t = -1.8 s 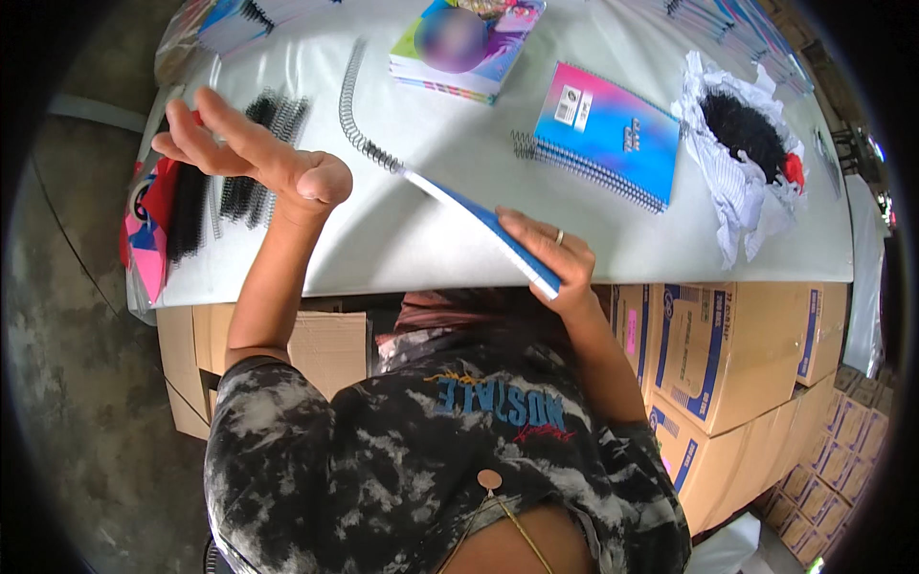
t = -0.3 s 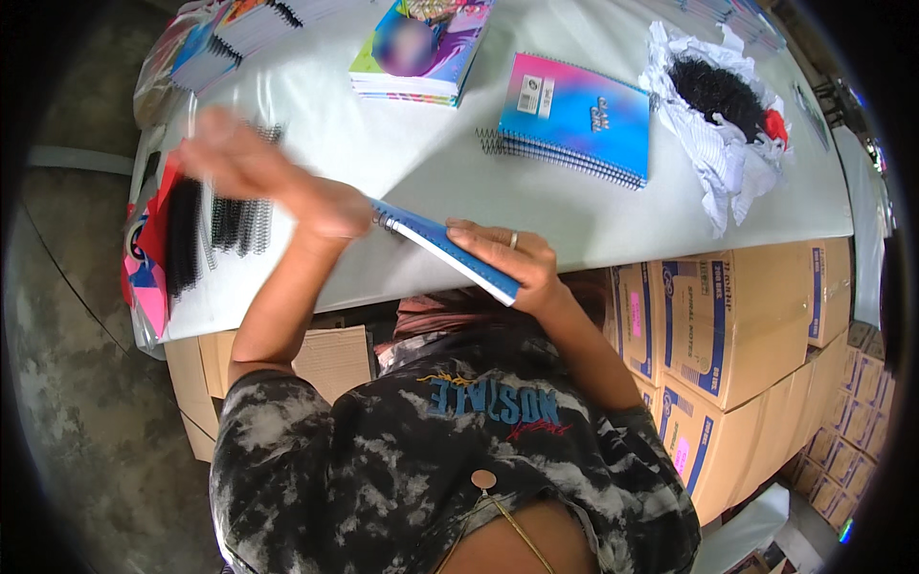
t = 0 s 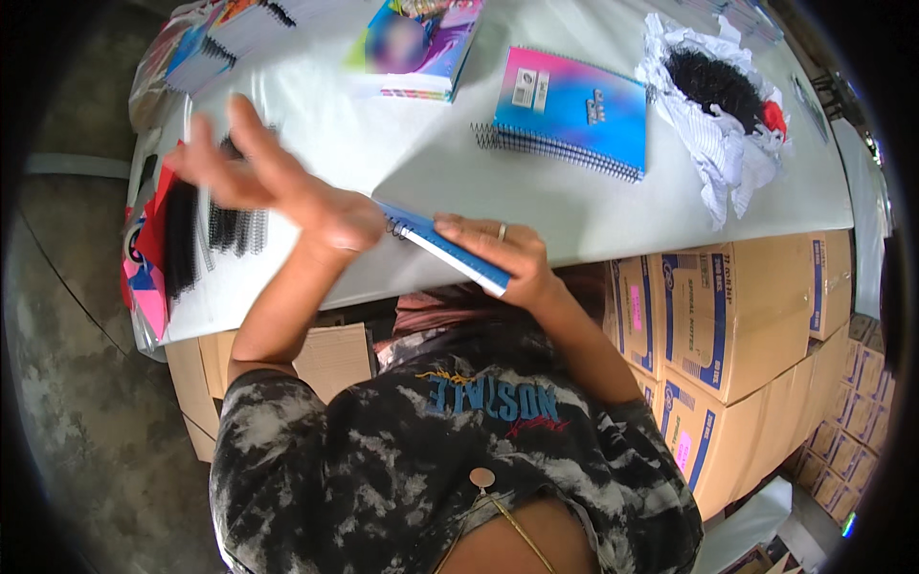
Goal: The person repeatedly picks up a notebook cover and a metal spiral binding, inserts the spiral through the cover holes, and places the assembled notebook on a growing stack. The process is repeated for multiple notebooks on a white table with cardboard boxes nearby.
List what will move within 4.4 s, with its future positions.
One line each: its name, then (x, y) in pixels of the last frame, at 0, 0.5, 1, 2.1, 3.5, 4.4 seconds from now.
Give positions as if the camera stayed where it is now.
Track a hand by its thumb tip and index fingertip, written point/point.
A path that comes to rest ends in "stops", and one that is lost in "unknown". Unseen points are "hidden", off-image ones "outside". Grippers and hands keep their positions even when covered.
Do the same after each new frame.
blue and pink Glam Girl notebook: (438, 245) (424, 205) (470, 236) (510, 218) (554, 88) (558, 86)
black spiral coil: (392, 227) (377, 172) (365, 169) (564, 186) (567, 47) (566, 44)
left hand: (457, 269)/(415, 194) (468, 307)/(458, 223) (495, 306)/(473, 186) (490, 170)/(488, 157) (491, 96)/(488, 96) (509, 116)/(481, 87)
right hand: (472, 239)/(448, 217) (464, 238)/(451, 202) (445, 256)/(434, 207) (523, 191)/(540, 170) (629, 103)/(620, 109) (638, 108)/(636, 101)

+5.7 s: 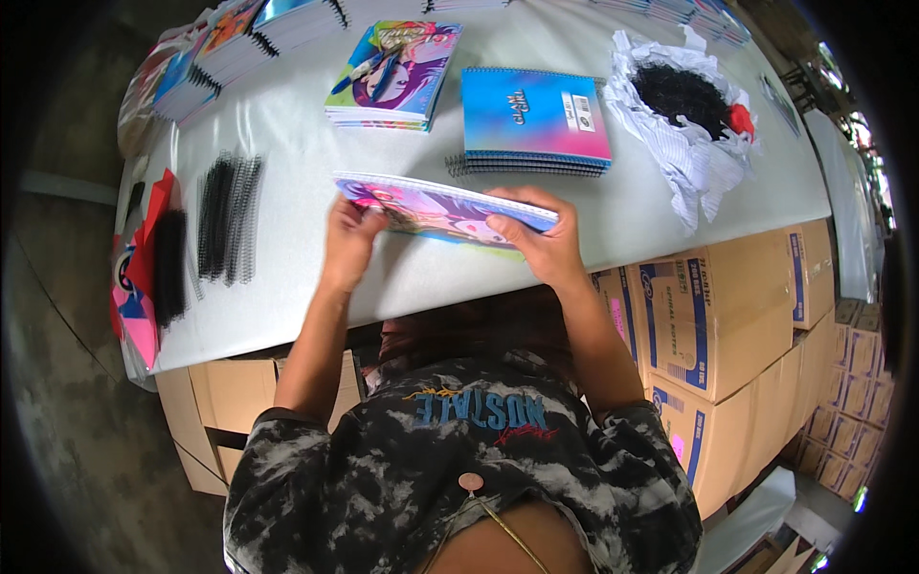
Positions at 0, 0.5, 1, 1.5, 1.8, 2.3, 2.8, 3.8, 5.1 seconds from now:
blue and pink Glam Girl notebook: (445, 212) (444, 214) (465, 193) (460, 202) (462, 196) (459, 201) (452, 214) (421, 255) (430, 245)
black spiral coil: hidden (249, 196) (310, 186) (311, 195) (305, 192) (311, 165) (300, 172) (314, 199) (357, 199)
left hand: (382, 218)/(377, 185) (262, 200)/(249, 200) (325, 177)/(336, 188) (335, 147)/(355, 182) (332, 151)/(339, 188) (351, 173)/(350, 135) (347, 189)/(359, 153) (404, 309)/(359, 227) (437, 332)/(426, 269)
right hand: (492, 221)/(486, 199) (496, 223)/(483, 200) (512, 203)/(505, 177) (509, 209)/(497, 189) (512, 206)/(504, 182) (506, 214)/(497, 192) (504, 232)/(484, 207) (459, 283)/(451, 245) (455, 259)/(446, 228)

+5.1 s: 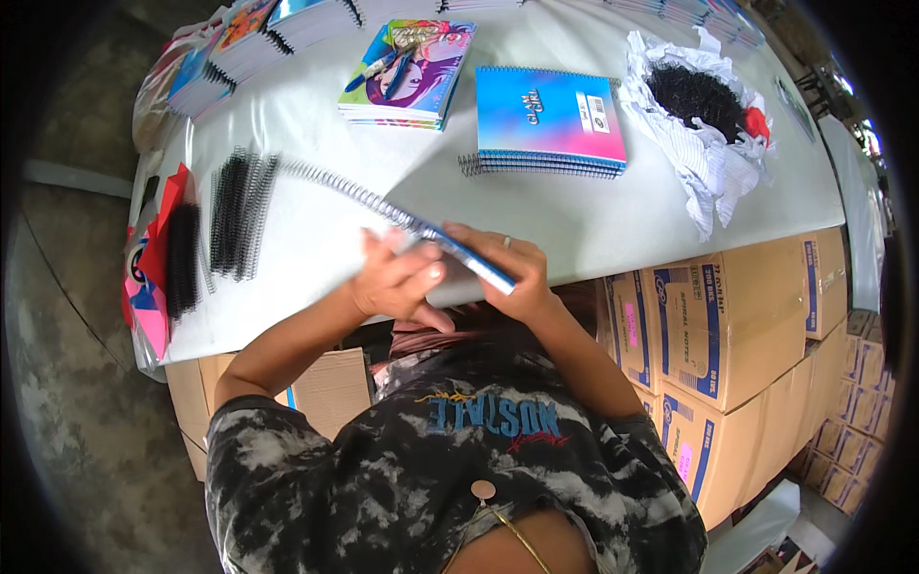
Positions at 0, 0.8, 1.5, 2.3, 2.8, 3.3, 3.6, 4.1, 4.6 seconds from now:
blue and pink Glam Girl notebook: (442, 244) (445, 241) (483, 190) (471, 267) (570, 104) (538, 108) (546, 118) (558, 114) (558, 114)
black spiral coil: (366, 197) (346, 174) (497, 173) (515, 235) (613, 183) (537, 148) (550, 157) stops
left hand: (447, 332)/(435, 268) (474, 322)/(451, 222) (467, 308)/(449, 213) (449, 223)/(457, 208) (474, 119)/(426, 90) (510, 82)/(454, 34) (522, 169)/(467, 103) (492, 142)/(453, 83) (400, 125)/(399, 83)
right hand: (466, 258)/(456, 227) (446, 253)/(433, 219) (425, 310)/(432, 197) (465, 233)/(478, 215) (679, 135)/(683, 125) (612, 148)/(629, 146) (617, 154)/(624, 139) (623, 153)/(639, 138) (623, 161)/(650, 147)

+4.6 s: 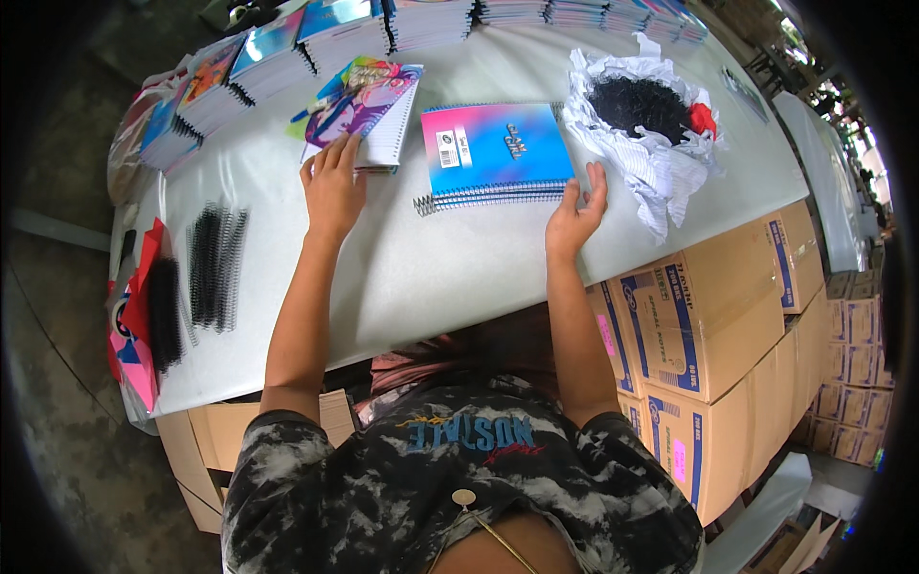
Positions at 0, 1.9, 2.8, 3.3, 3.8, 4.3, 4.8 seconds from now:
blue and pink Glam Girl notebook: (359, 112) (426, 175) (397, 251) (392, 252) (401, 236) (401, 243) (399, 247)
black spiral coil: hidden hidden hidden (237, 248) (274, 255) (275, 253) (269, 241)
left hand: (359, 173)/(356, 133) (457, 311)/(474, 289) (351, 272)/(340, 248) (247, 250)/(234, 251) (284, 232)/(297, 245) (291, 222)/(299, 256) (298, 240)/(296, 206)
right hand: (572, 183)/(596, 165) (469, 258)/(477, 214) (437, 252)/(441, 225) (440, 258)/(427, 233) (449, 241)/(438, 217) (450, 246)/(439, 227) (447, 255)/(434, 235)

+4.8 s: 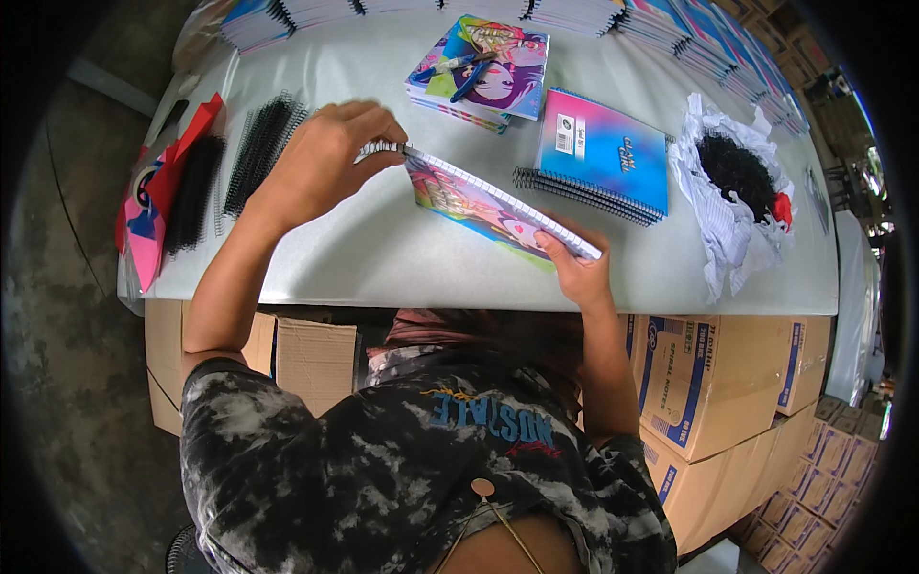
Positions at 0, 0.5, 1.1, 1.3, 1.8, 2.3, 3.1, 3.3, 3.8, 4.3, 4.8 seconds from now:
blue and pink Glam Girl notebook: (491, 208) (491, 224) (498, 247) (477, 251) (462, 252) (378, 189) (438, 244) (471, 232) (499, 273) (524, 292) (546, 271)
black spiral coil: (359, 149) (354, 148) (371, 155) (377, 174) (358, 178) (337, 179) (428, 238) (431, 191) (427, 195) (543, 222) (578, 240)
left hand: (393, 160)/(404, 124) (400, 170)/(416, 132) (426, 264)/(385, 177) (428, 262)/(375, 165) (462, 271)/(402, 191) (385, 271)/(331, 187) (456, 275)/(372, 152) (478, 331)/(460, 229) (512, 324)/(514, 240) (458, 211)/(463, 195) (497, 207)/(506, 193)
right hand: (538, 235)/(533, 211) (540, 253)/(531, 226) (524, 278)/(518, 252) (512, 280)/(512, 254) (501, 286)/(496, 261) (418, 232)/(403, 199) (467, 268)/(458, 237) (479, 258)/(478, 221) (467, 279)/(472, 230) (522, 227)/(517, 213) (538, 232)/(555, 221)

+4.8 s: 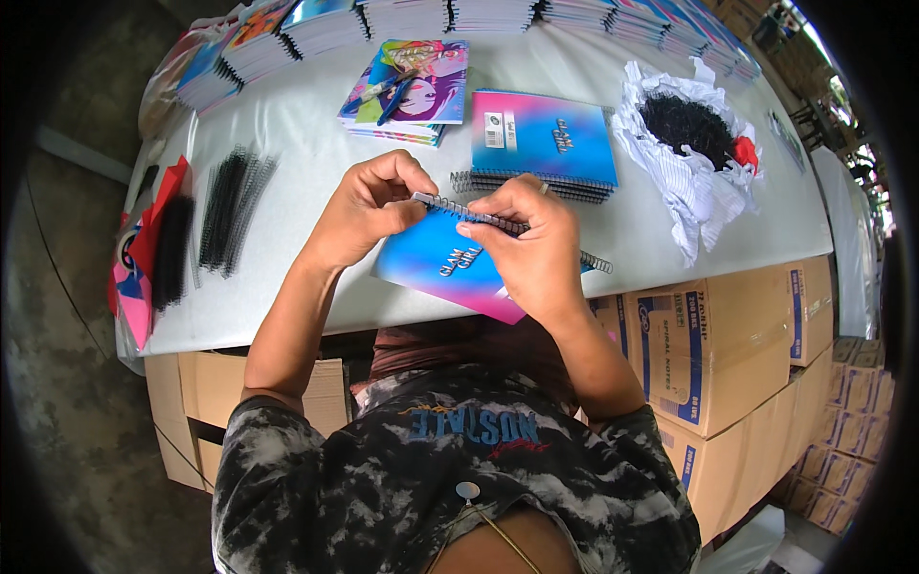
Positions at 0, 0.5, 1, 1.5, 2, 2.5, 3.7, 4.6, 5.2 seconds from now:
blue and pink Glam Girl notebook: (467, 261) (541, 123) (544, 130) (534, 135) stops
black spiral coil: (510, 227) (562, 53) (548, 91) stops
blue and pink Glam Girl notebook: (406, 83) (406, 83) (406, 83) (406, 82) (518, 151) (433, 235) (428, 212) (428, 218) (416, 240)
black spiral coil: hidden hidden hidden hidden hidden hidden (295, 213) (281, 193) (280, 204)
left hand: (419, 212)/(424, 197) (467, 96)/(448, 81) (496, 141)/(485, 142) (420, 127)/(428, 108) (487, 222)/(506, 192) (380, 250)/(382, 226) (312, 195)/(315, 204) (322, 196)/(320, 173) (322, 222)/(329, 180)
right hand: (467, 228)/(480, 213) (676, 146)/(684, 128) (607, 156)/(607, 157) (615, 158)/(626, 152) (525, 193)/(539, 147) (482, 241)/(481, 222) (482, 223)/(478, 193) (479, 231)/(470, 207) (474, 248)/(452, 223)

